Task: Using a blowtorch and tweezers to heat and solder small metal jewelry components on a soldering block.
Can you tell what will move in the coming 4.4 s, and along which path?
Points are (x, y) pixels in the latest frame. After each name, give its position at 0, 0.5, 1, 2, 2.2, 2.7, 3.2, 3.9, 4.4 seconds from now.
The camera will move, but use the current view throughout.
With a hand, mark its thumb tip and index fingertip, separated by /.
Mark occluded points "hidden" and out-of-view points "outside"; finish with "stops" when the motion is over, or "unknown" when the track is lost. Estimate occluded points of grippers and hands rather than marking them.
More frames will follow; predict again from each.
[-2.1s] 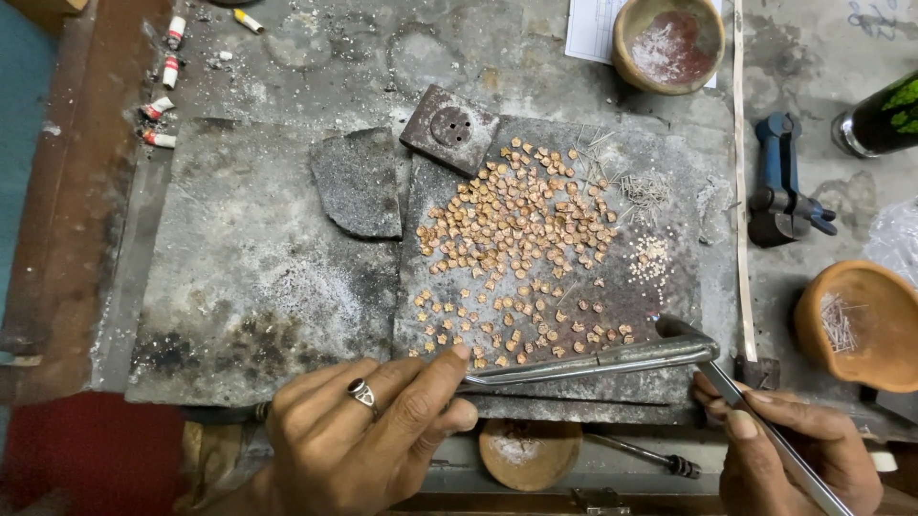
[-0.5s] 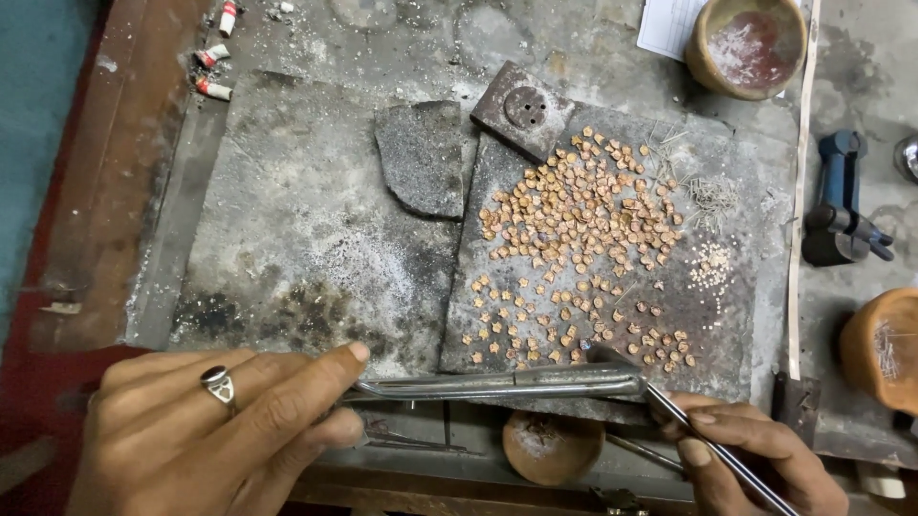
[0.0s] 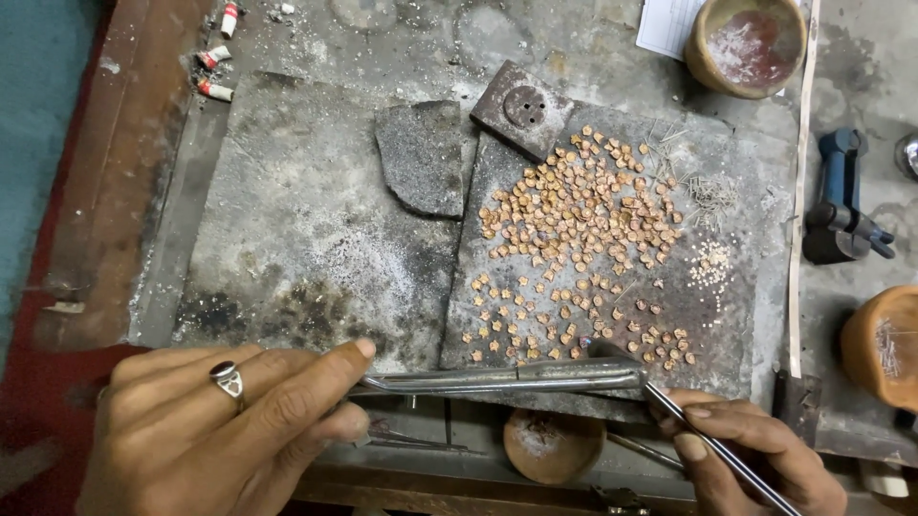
metal blowtorch: (466, 381) (465, 379) (434, 352) (431, 349) (450, 352) (511, 366) (509, 365) (551, 370) (557, 371)
long steel tweezers: (721, 450) (719, 450) (701, 432) (866, 359) (863, 351) (867, 396) (854, 412) (841, 429) (819, 412)
left hand: (364, 418)/(362, 353) (368, 413)/(365, 354) (299, 386)/(299, 308) (301, 414)/(309, 308) (323, 386)/(322, 312) (387, 396)/(378, 330) (373, 371)/(381, 327) (435, 408)/(430, 335) (435, 412)/(434, 339)
right hand: (684, 434)/(691, 414) (682, 437)/(692, 418) (680, 438)/(691, 415) (816, 329)/(836, 317) (800, 310)/(822, 304) (836, 376)/(845, 377) (804, 387)/(815, 371) (779, 403)/(785, 382) (769, 392)/(778, 374)

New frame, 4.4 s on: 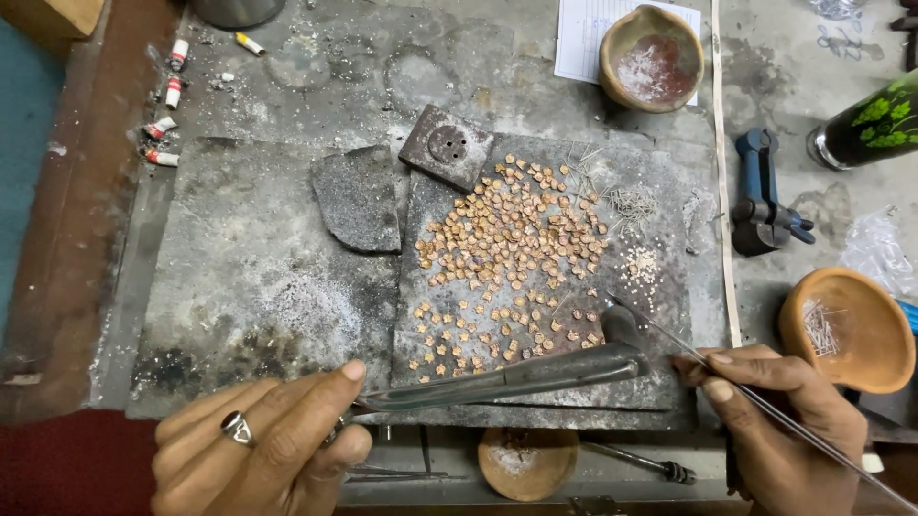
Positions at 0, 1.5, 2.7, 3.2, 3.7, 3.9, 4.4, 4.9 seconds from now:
metal blowtorch: (473, 388) (522, 364) (493, 361) (361, 390) (363, 435) (367, 438) (378, 434) (381, 434)
long steel tweezers: (753, 398) (754, 424) (743, 417) (675, 450) (659, 459) stops
left hand: (356, 440)/(358, 371) (441, 404)/(434, 359) (392, 413)/(386, 354) (214, 430)/(227, 363) (260, 470)/(264, 414) (271, 472)/(268, 412) (283, 469)/(279, 410) (285, 470)/(279, 413)
right hand: (709, 384)/(714, 366) (708, 392)/(724, 383) (705, 391)/(723, 386) (680, 476)/(680, 449) (644, 473)/(647, 448) (643, 469)/(643, 449) (636, 471)/(638, 447) (634, 468)/(637, 445)

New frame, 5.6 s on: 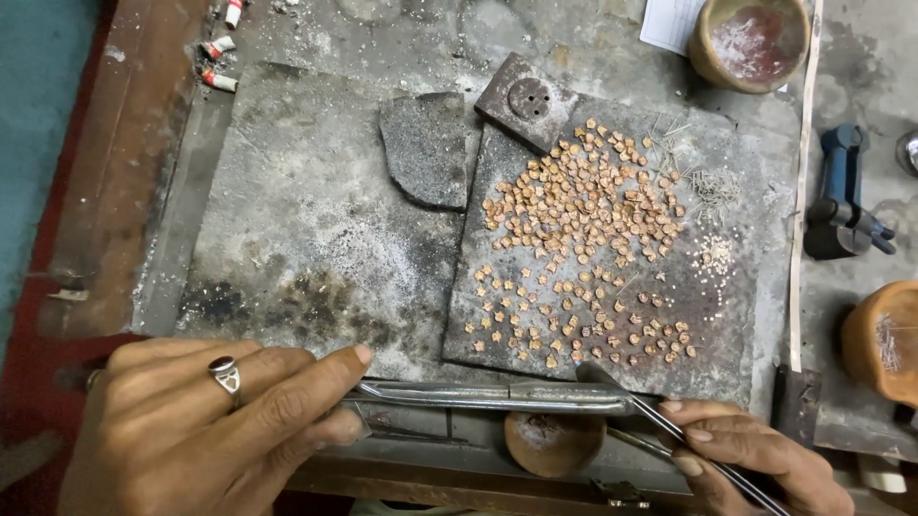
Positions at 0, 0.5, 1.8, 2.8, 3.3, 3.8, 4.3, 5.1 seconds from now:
metal blowtorch: (462, 394) (466, 391) (432, 357) (407, 344) (419, 346) (423, 352) (442, 347) (467, 352)
long steel tweezers: (703, 451) (705, 452) (690, 445) (705, 446) (679, 440) (734, 432) (737, 430) (850, 380)
left hand: (359, 419)/(360, 362) (364, 414)/(363, 361) (303, 382)/(309, 312) (255, 408)/(273, 300) (291, 402)/(291, 302) (263, 429)/(278, 301) (295, 376)/(289, 293) (331, 384)/(319, 310)
right hand: (677, 457)/(691, 438) (675, 454)/(689, 440) (674, 457)/(690, 438) (694, 471)/(710, 443) (667, 469)/(686, 438) (721, 446)/(733, 417) (705, 427)/(718, 405) (809, 364)/(830, 350)

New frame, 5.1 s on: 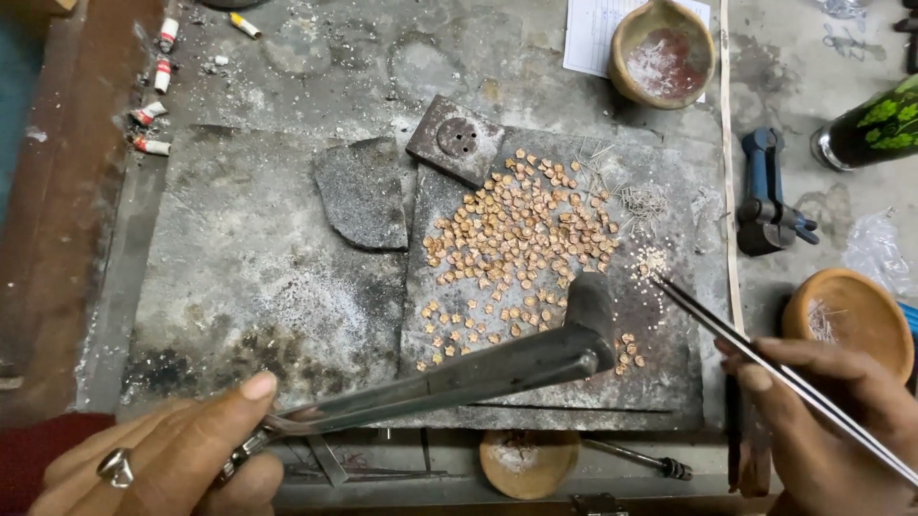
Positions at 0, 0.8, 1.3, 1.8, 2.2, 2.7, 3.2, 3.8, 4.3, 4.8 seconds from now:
metal blowtorch: (416, 394) (437, 396) (456, 398) (492, 397) (495, 392) (515, 381) (530, 375) (538, 364) (535, 361) (529, 363)
long steel tweezers: (786, 376) (811, 381) (767, 421) (777, 423) (770, 426) (770, 423) (768, 414) (766, 423) (764, 417) (762, 415)
left hand: (279, 446)/(257, 374) (310, 443)/(295, 376) (339, 445)/(320, 375) (379, 453)/(374, 377) (381, 450)/(376, 375) (407, 426)/(406, 363) (436, 421)/(432, 360) (453, 407)/(445, 360) (454, 408)/(445, 356) (448, 411)/(440, 355)
right hand: (749, 364)/(766, 348) (779, 372)/(790, 360) (721, 399)/(739, 392) (746, 399)/(757, 398) (714, 395)/(731, 383) (729, 404)/(740, 394) (737, 403)/(756, 388) (711, 390)/(728, 378) stops

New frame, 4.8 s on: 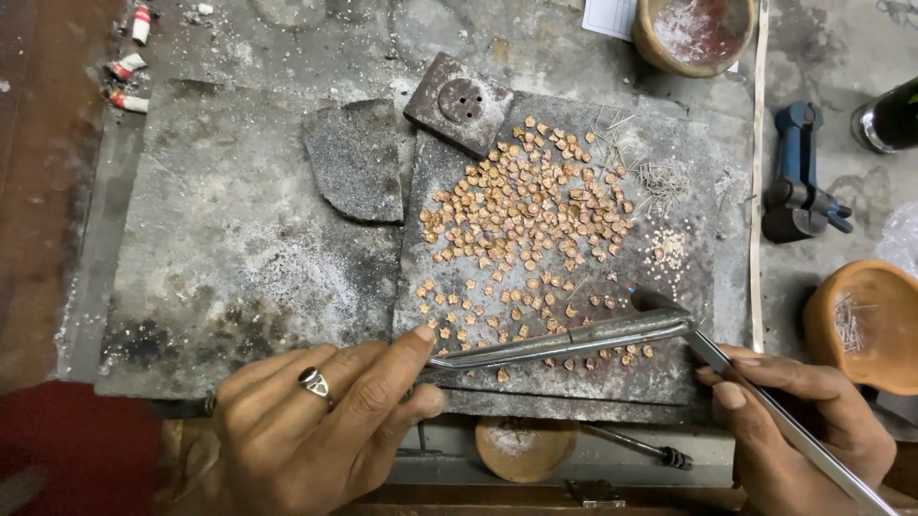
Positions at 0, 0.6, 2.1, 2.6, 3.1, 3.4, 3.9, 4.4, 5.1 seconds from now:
metal blowtorch: (528, 350) (357, 413) (360, 419) (380, 416) (384, 414) (382, 413) (386, 412) (375, 413) (342, 392)
long steel tweezers: (777, 411) (668, 445) (671, 449) (676, 445) (674, 443) (670, 442) (670, 441) (670, 441) (661, 442)
left hand: (437, 399)/(431, 336) (224, 436)/(250, 386) (228, 453)/(247, 392) (263, 454)/(265, 384) (262, 451)/(263, 384) (264, 450)/(266, 381) (267, 449)/(267, 383) (252, 447)/(262, 385) (154, 465)/(174, 343)
right hand: (722, 378)/(739, 369) (662, 462)/(667, 440) (655, 457)/(653, 429) (646, 442)/(651, 420) (642, 441)/(647, 419) (643, 443)/(648, 418) (643, 445)/(648, 417) (643, 444)/(650, 417) (641, 450)/(646, 424)

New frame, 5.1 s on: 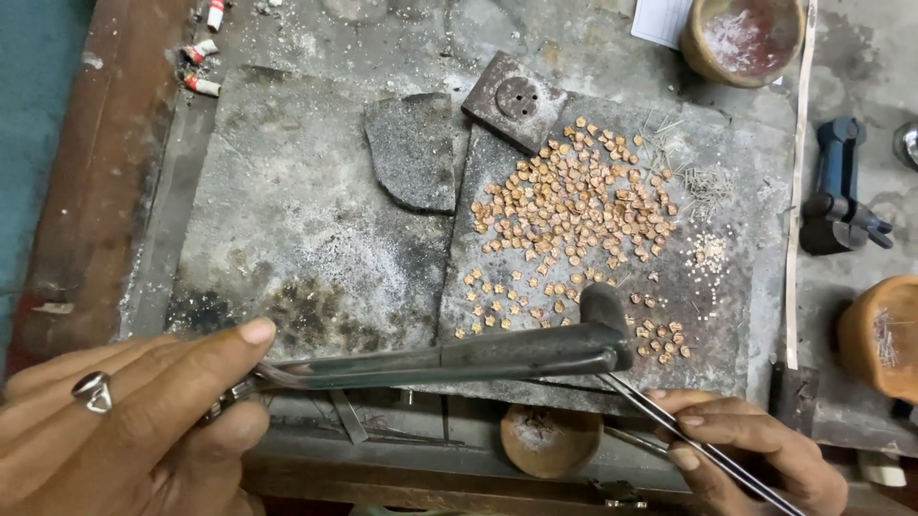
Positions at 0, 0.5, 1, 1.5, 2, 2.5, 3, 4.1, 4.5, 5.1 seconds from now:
metal blowtorch: (409, 367) (423, 368) (549, 356) (578, 348) (583, 345) (583, 354) (586, 356) (588, 348) (589, 347) (579, 346)
long steel tweezers: (696, 441) (718, 461) (841, 429) (848, 434) (818, 435) (821, 424) (842, 402) (807, 435) stops
left hand: (247, 419)/(260, 310) (292, 412)/(307, 309) (437, 395)/(432, 323) (483, 381)/(477, 328) (487, 376)/(484, 329) (476, 393)/(475, 329) (482, 393)/(476, 329) (495, 385)/(487, 326) (498, 384)/(491, 322) (479, 384)/(472, 324)
right hand: (675, 449)/(680, 423) (684, 470)/(701, 437) (795, 404)/(803, 394) (793, 422)/(797, 411) (765, 397)/(780, 392) (784, 404)/(790, 390) (801, 399)/(809, 381) (761, 399)/(769, 387) stops

